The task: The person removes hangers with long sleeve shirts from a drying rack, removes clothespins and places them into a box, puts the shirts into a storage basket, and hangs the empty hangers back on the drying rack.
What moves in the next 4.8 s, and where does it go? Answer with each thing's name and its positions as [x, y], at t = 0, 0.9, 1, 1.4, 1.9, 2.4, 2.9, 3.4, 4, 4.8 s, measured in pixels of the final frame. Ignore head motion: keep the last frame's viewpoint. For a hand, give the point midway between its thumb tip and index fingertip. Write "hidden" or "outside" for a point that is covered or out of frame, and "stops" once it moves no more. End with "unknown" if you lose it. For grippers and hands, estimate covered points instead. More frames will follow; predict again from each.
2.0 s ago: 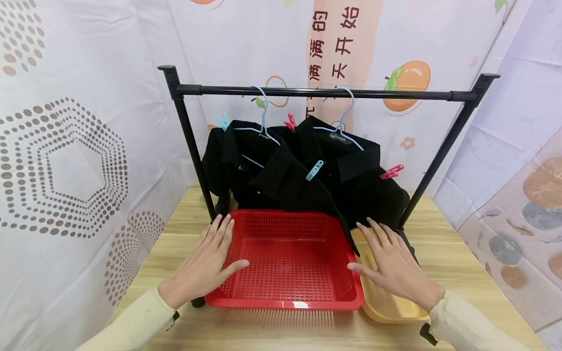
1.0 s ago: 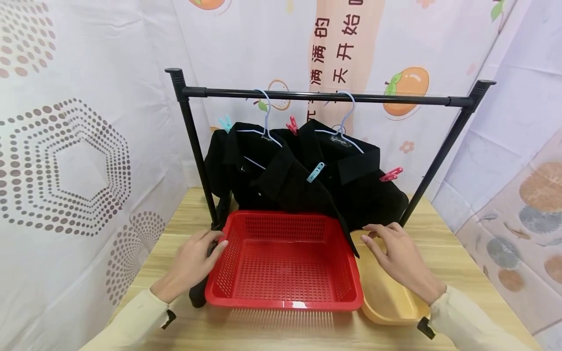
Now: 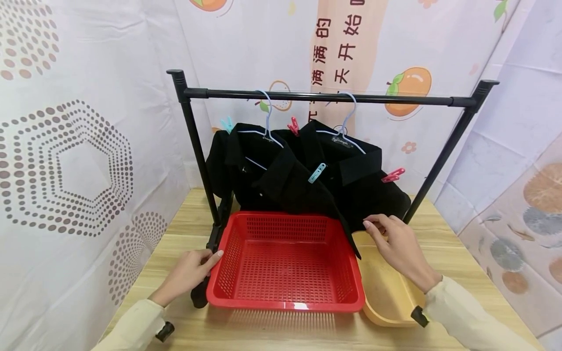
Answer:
black long sleeve shirt: [278, 183] [278, 183] [278, 183] [278, 183] [276, 183] [276, 183] [281, 179] [291, 176] [306, 185] [304, 201]
light blue wire hanger: [268, 134] [268, 134] [268, 134] [268, 134] [267, 134] [267, 133] [273, 125] [281, 119] [296, 131] [299, 142]
turquoise clothespin: [317, 173] [317, 173] [317, 173] [317, 173] [314, 174] [314, 174] [323, 167] [342, 160] [367, 170] [381, 186]
turquoise clothespin: [228, 125] [228, 125] [228, 125] [228, 125] [228, 124] [228, 123] [239, 117] [234, 116] [230, 134] [214, 154]
right hand: [366, 225] [345, 206] [340, 202] [326, 199] [319, 199] [318, 195] [326, 184] [345, 177] [371, 189] [384, 209]

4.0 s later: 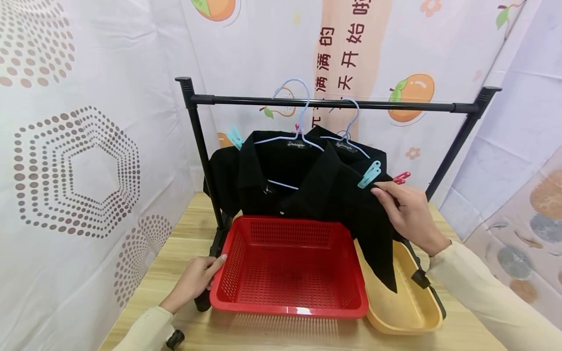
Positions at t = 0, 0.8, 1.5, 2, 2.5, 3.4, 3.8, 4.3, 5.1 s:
black long sleeve shirt: [309, 189] [308, 205] [291, 245] [284, 257] [283, 261] [285, 265] stops
light blue wire hanger: [299, 136] [302, 147] [292, 201] [289, 218] [287, 226] [285, 231] stops
turquoise clothespin: [370, 175] [383, 190] [361, 231] [352, 242] [348, 247] [345, 252] [344, 251] [344, 251] [344, 256]
turquoise clothespin: [235, 138] [219, 158] [222, 215] [224, 236] [227, 243] [226, 249] stops
left hand: [219, 269] [217, 271] [212, 274] [192, 282] [173, 251] [212, 265] stops
right hand: [373, 193] [386, 213] [367, 250] [360, 262] [354, 263] [351, 267] [349, 262] [346, 251] [347, 256]

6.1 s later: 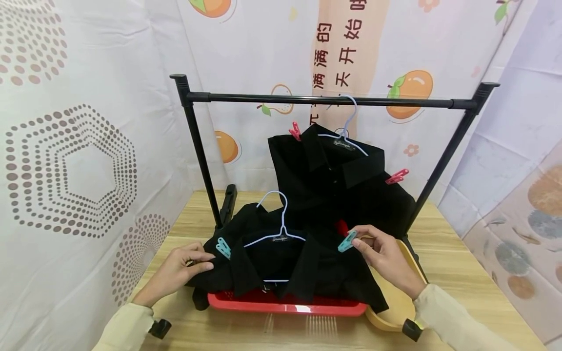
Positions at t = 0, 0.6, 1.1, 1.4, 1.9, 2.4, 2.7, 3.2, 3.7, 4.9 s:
turquoise clothespin: [347, 242] [351, 241] [360, 241] [368, 243] [380, 246] [384, 258] [386, 261] [389, 268] [390, 272] [392, 279]
right hand: [352, 241] [355, 241] [365, 241] [372, 242] [384, 246] [384, 257] [385, 260] [386, 270] [387, 276] [368, 253]

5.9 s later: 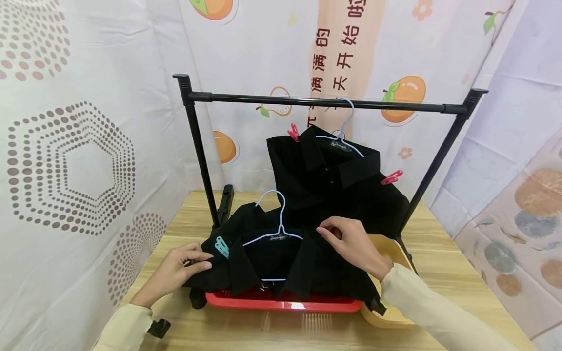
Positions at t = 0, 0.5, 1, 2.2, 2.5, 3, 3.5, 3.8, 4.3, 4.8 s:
black long sleeve shirt: [282, 262] [281, 263] [279, 263] [258, 276] [241, 278] [245, 283] [243, 283] [243, 283] [243, 282] [253, 281]
right hand: [318, 234] [300, 232] [282, 234] [228, 246] [216, 251] [208, 257] [208, 257] [208, 259] [207, 255] [205, 247]

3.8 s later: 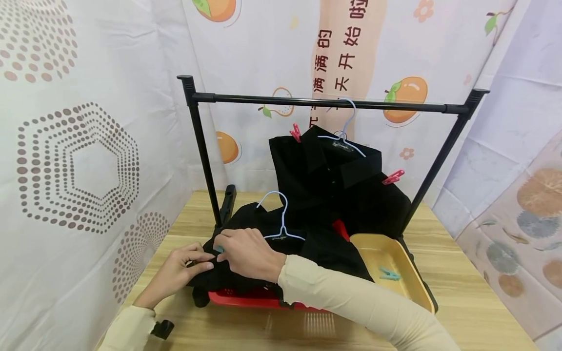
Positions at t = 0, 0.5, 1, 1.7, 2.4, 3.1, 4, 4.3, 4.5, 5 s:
black long sleeve shirt: [246, 282] [245, 281] [256, 280] [264, 271] [272, 269] [282, 265] stops
turquoise clothespin: [219, 249] [219, 250] [217, 246] [239, 242] [256, 241] [281, 241] [310, 239] [320, 239] [325, 242] [341, 243]
right hand: [212, 257] [210, 253] [209, 246] [231, 240] [250, 240] [278, 239] [312, 236] [322, 238] [329, 239] [345, 242]

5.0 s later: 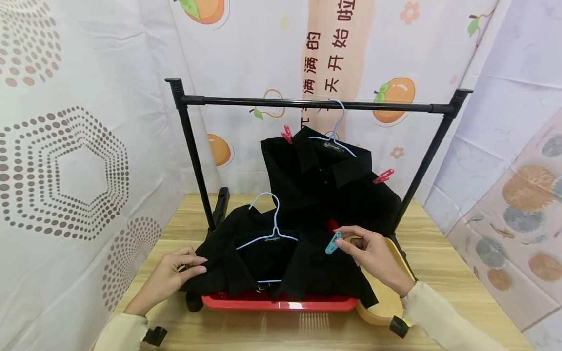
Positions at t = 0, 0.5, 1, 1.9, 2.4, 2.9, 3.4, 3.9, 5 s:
turquoise clothespin: [333, 243] [348, 246] [362, 247] [379, 265] [382, 272] [384, 279] [384, 283] [386, 288] hidden
left hand: [201, 269] [201, 269] [201, 269] [201, 269] [201, 269] [201, 269] [201, 269] [201, 269] [214, 256]
right hand: [337, 241] [353, 243] [366, 244] [378, 262] [379, 279] [379, 286] [379, 290] [368, 267] [345, 258]

